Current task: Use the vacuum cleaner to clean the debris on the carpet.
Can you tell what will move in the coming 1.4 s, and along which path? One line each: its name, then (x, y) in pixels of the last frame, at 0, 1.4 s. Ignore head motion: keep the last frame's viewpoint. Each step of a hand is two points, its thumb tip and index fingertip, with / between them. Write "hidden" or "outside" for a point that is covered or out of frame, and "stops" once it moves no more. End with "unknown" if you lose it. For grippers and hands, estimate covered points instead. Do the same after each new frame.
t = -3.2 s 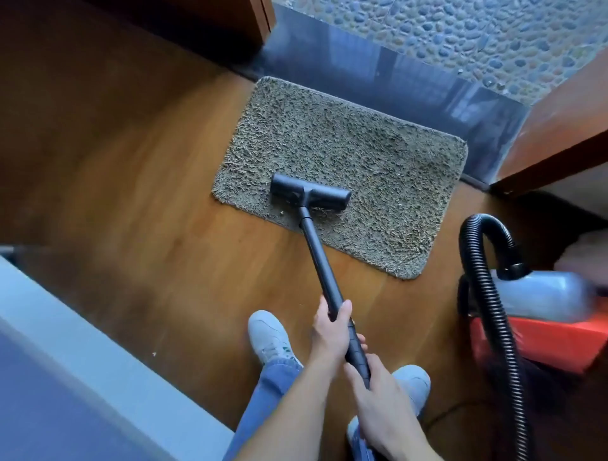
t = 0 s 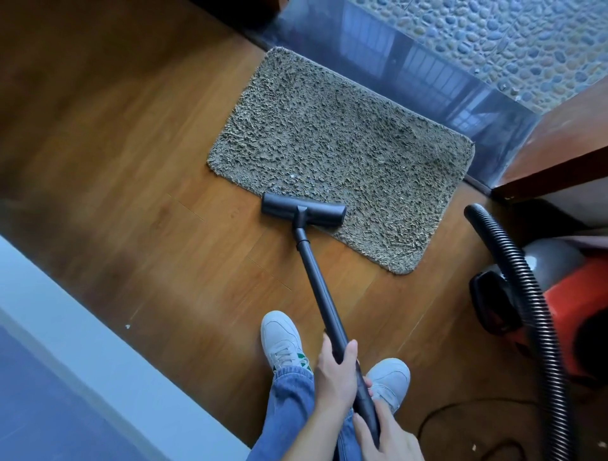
black vacuum wand with floor nozzle and hose: (323, 299) (310, 263)
left hand: (354, 342)/(350, 348) (331, 300)/(317, 299)
right hand: outside (328, 359)/(330, 347)

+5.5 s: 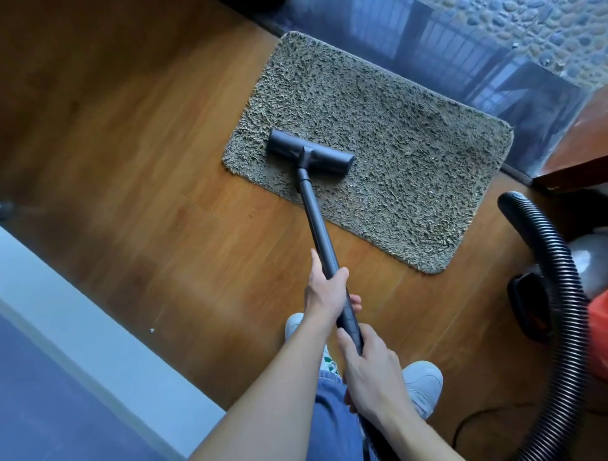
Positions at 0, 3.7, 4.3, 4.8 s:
black vacuum wand with floor nozzle and hose: (323, 245) (365, 247) (342, 278) (384, 267)
left hand: (346, 272)/(315, 249) (367, 278)/(345, 248) (355, 322)/(332, 289) (400, 300)/(366, 266)
right hand: (337, 329)/(338, 346) (354, 337)/(346, 343) outside/(256, 451) (395, 373)/(396, 369)

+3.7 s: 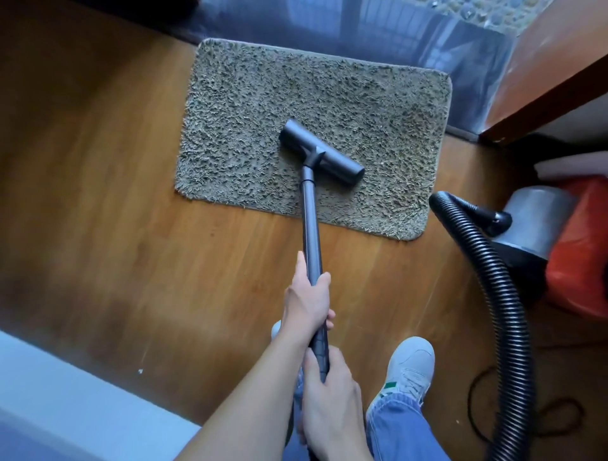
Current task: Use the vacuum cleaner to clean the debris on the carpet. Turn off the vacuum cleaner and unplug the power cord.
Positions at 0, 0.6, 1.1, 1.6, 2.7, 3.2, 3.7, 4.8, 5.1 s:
black vacuum wand with floor nozzle and hose: (313, 247) (305, 280) (337, 262) (446, 231) (556, 234) (529, 217) (512, 214) (567, 242) (583, 266)
red and grey vacuum cleaner body: (565, 242) (565, 242) (565, 242) (565, 242) (565, 242) (565, 242) (565, 242) (519, 321) (535, 323)
left hand: (324, 276)/(299, 250) (321, 323)/(295, 295) (359, 291)/(324, 264) (478, 311)/(480, 270) (591, 266)/(602, 240) outside outside outside outside
right hand: (311, 344)/(307, 351) outside (361, 369)/(364, 363) (503, 334)/(495, 322) outside (497, 253)/(511, 250) (469, 229)/(491, 237) (607, 324)/(597, 326) outside/(607, 331)

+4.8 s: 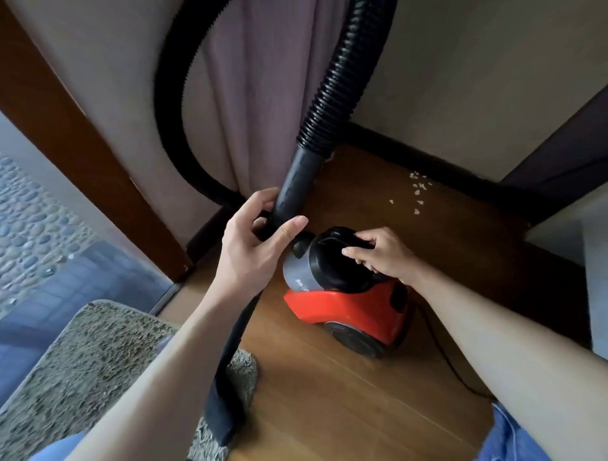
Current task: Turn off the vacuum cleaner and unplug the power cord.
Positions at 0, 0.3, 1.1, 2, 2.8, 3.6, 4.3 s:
black vacuum wand with floor nozzle and hose: (247, 312) (275, 299) (334, 258) (333, 261) (359, 248) (516, 169) (479, 82)
red and grey vacuum cleaner body: (350, 297) (352, 286) (359, 280) (359, 280) (403, 293) (476, 256) (463, 212)
left hand: (303, 217)/(293, 196) (333, 206)/(318, 188) (388, 180)/(370, 170) (382, 185)/(368, 171) (409, 169)/(390, 152) (540, 127)/(540, 112) (501, 70)/(512, 51)
right hand: (346, 252)/(348, 256) (351, 244)/(353, 250) (385, 318)/(402, 287) (374, 275)/(393, 249) (411, 254)/(419, 242) (491, 212)/(499, 211) (477, 185)/(479, 185)

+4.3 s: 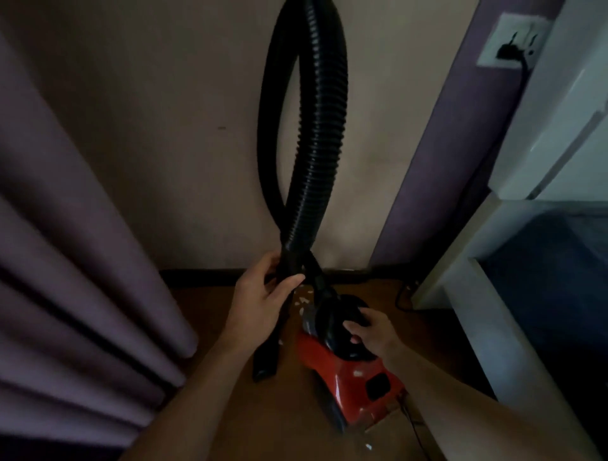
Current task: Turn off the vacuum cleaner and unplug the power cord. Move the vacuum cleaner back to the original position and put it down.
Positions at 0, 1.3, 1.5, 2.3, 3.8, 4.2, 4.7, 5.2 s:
black vacuum wand with floor nozzle and hose: (283, 304) (379, 138) (379, 126) (405, 111) (331, 202) (345, 224) (338, 230) (338, 229)
red and grey vacuum cleaner body: (350, 361) hidden hidden (357, 336) stops
black power plug with cord: (510, 52) (510, 52) (510, 52) (509, 53) (406, 253) (365, 289) hidden hidden
left hand: (301, 275)/(300, 259) (434, 65)/(415, 67) (447, 41)/(434, 42) (420, 32)/(416, 27) (341, 157)/(337, 132) (361, 186)/(353, 164) (348, 193)/(347, 187) (341, 196)/(344, 195)
right hand: (347, 330)/(350, 324) (542, 70)/(556, 52) (522, 71)/(538, 49) (506, 55)/(514, 56) (406, 255)/(398, 263) (364, 284)/(361, 299) (350, 298)/(348, 295) (337, 300)/(345, 291)

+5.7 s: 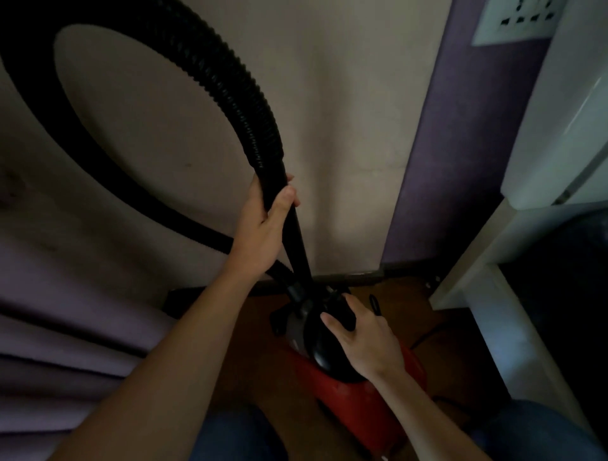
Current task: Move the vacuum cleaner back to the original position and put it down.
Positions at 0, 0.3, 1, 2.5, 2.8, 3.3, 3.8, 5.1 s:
black vacuum wand with floor nozzle and hose: (294, 242) (243, 116) hidden hidden hidden hidden hidden hidden
red and grey vacuum cleaner body: (350, 371) (390, 348) hidden hidden hidden hidden hidden hidden
left hand: (287, 190)/(291, 183) outside/(252, 30) unknown
right hand: (326, 311)/(341, 289) (315, 262)/(343, 235) unknown

